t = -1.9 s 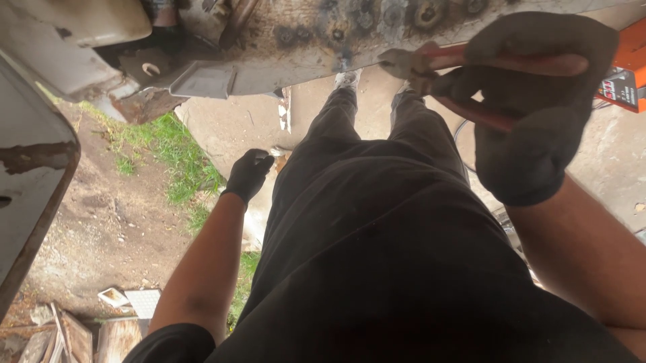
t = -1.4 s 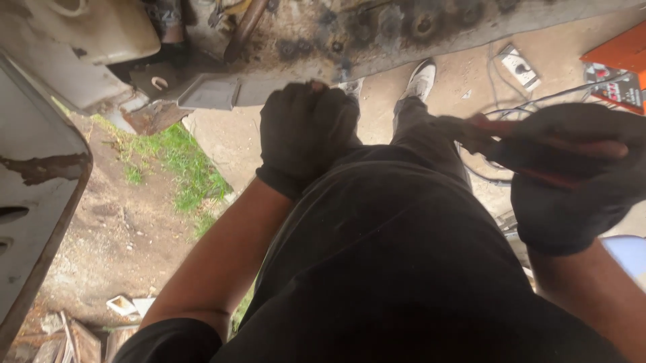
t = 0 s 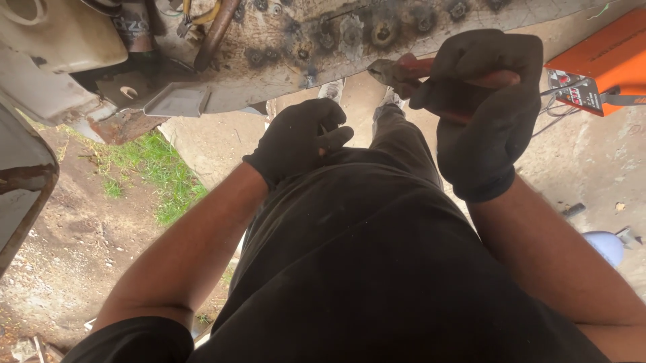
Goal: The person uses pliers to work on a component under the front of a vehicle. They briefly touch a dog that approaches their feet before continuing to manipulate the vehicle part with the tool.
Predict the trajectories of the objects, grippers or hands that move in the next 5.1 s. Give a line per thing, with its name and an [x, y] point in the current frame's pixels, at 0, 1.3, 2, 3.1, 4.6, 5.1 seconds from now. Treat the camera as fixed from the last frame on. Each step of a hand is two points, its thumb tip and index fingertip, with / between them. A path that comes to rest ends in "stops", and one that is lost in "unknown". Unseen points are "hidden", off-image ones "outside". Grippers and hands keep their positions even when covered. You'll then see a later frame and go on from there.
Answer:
red-handled pliers: [436, 84] [416, 104] [469, 59] [459, 83] [453, 81] [429, 101]
left hand: [347, 133]/[338, 131] [336, 137]/[332, 139] [308, 137]/[311, 128] [351, 133]/[343, 130] [338, 133]/[332, 134] [339, 140]/[331, 143]
right hand: [522, 77]/[473, 64] [472, 120]/[440, 138] [557, 89]/[505, 19] [533, 105]/[484, 87] [537, 113]/[489, 64] [479, 132]/[447, 145]

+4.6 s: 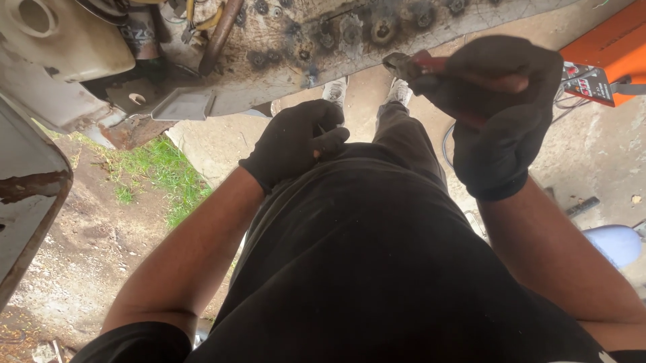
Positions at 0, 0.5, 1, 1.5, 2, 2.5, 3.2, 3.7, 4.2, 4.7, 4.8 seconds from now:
red-handled pliers: [449, 81] [427, 100] [534, 71] [476, 94] [456, 79] [454, 54] [513, 81] [490, 80] [498, 66] [495, 78] [491, 75]
left hand: [342, 135]/[335, 136] [342, 141]/[335, 144] [347, 128]/[340, 132] [366, 96]/[358, 81] [362, 101]/[359, 64] [363, 113]/[359, 65] [360, 109]/[351, 88] [362, 103]/[350, 82] [355, 109]/[348, 88] stops
right hand: [530, 108]/[485, 62] [478, 129]/[448, 143] [618, 91]/[562, 57] [567, 130]/[489, 71] [552, 77]/[472, 50] [553, 26]/[468, 24] [625, 117]/[558, 62] [586, 96]/[522, 74] [524, 62]/[555, 46] [584, 105]/[504, 82] [582, 89]/[500, 76]

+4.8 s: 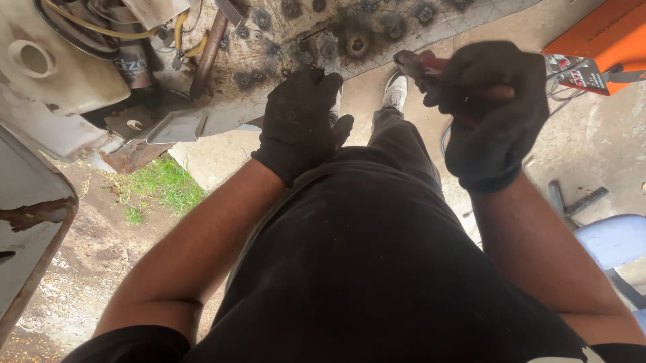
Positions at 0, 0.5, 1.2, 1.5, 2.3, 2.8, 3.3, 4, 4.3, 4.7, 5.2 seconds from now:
red-handled pliers: [446, 80] [489, 69] [466, 72] [453, 53] [481, 70] [468, 32] [511, 51] [502, 58] [465, 28] [483, 61] [480, 44]
left hand: [344, 119]/[332, 98] [340, 122]/[333, 101] [345, 122]/[334, 96] [345, 121]/[334, 95] [341, 120]/[335, 94] [339, 121]/[336, 90] [340, 116]/[335, 93] [339, 116]/[333, 96] [342, 120]/[336, 90] [341, 118]/[340, 74] [339, 116]/[340, 77]
right hand: [522, 88]/[459, 79] [564, 90]/[511, 43] [536, 73]/[493, 51] [532, 36]/[470, 35] [573, 100]/[499, 58] [606, 34]/[512, 12] [638, 92]/[503, 43] [637, 88]/[507, 60] outside/[469, 10] [524, 43]/[507, 52] [560, 22]/[480, 26]

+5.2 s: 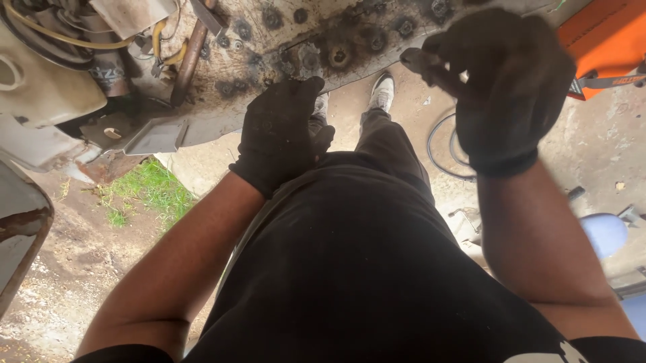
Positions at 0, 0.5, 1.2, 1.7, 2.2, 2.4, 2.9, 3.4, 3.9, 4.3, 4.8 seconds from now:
red-handled pliers: [451, 69] [484, 74] [557, 103] [612, 125] [537, 88] [529, 78] [529, 74] [508, 69] [513, 45] [504, 71] [481, 20]
left hand: [321, 126]/[321, 88] [320, 126]/[323, 86] [331, 136]/[323, 99] [343, 168]/[327, 143] [313, 199]/[301, 198] [301, 196]/[290, 196] [302, 178]/[292, 177] stops
right hand: [523, 56]/[453, 49] [509, 83]/[535, 58] [595, 129]/[615, 109] [626, 148]/[644, 106] [552, 123]/[547, 80] [543, 116]/[558, 72] [554, 107]/[585, 53] [537, 90]/[561, 71] [508, 61]/[545, 37] [530, 105]/[551, 64] outside/[490, 20]

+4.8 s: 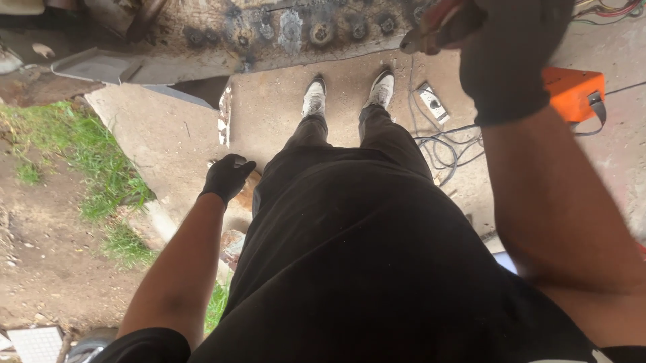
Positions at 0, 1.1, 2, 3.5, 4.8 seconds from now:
red-handled pliers: [442, 24] [435, 69] [432, 63] [380, 44] [511, 121]
left hand: [251, 164]/[243, 162] [251, 163]/[244, 162] [250, 164]/[243, 164] [245, 165]/[238, 164] [333, 95]/[323, 57]
right hand: outside/[450, 25] [456, 101]/[471, 80] [451, 95]/[465, 56] [406, 32]/[385, 35] [540, 104]/[524, 133]

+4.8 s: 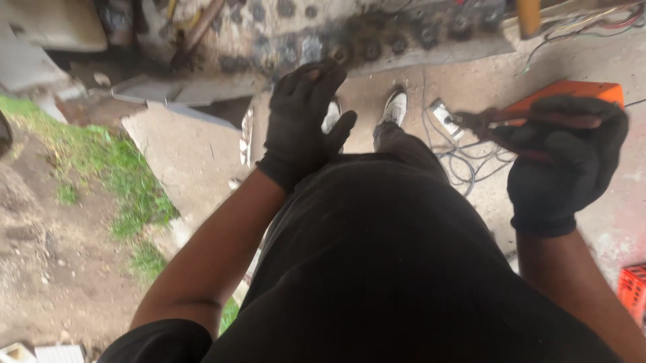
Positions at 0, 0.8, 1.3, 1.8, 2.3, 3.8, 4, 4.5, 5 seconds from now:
red-handled pliers: [515, 129] [512, 82] [479, 85] [471, 47] [505, 89] [487, 92] [483, 86] [478, 93] [528, 87]
left hand: [350, 113]/[340, 81] [454, 110]/[467, 103] [450, 104]/[463, 90] [443, 104]/[454, 95] [435, 111]/[445, 104] [463, 91]/[468, 90] [458, 88]/[466, 87] [450, 99]/[459, 99] [489, 91]/[492, 93]
right hand: [540, 112]/[528, 139] [532, 116]/[532, 69] [497, 116]/[509, 109] [477, 39]/[472, 54] [514, 125]/[537, 105] [502, 129]/[518, 112] [499, 124]/[497, 111] [485, 131]/[489, 122] [552, 129]/[559, 90]

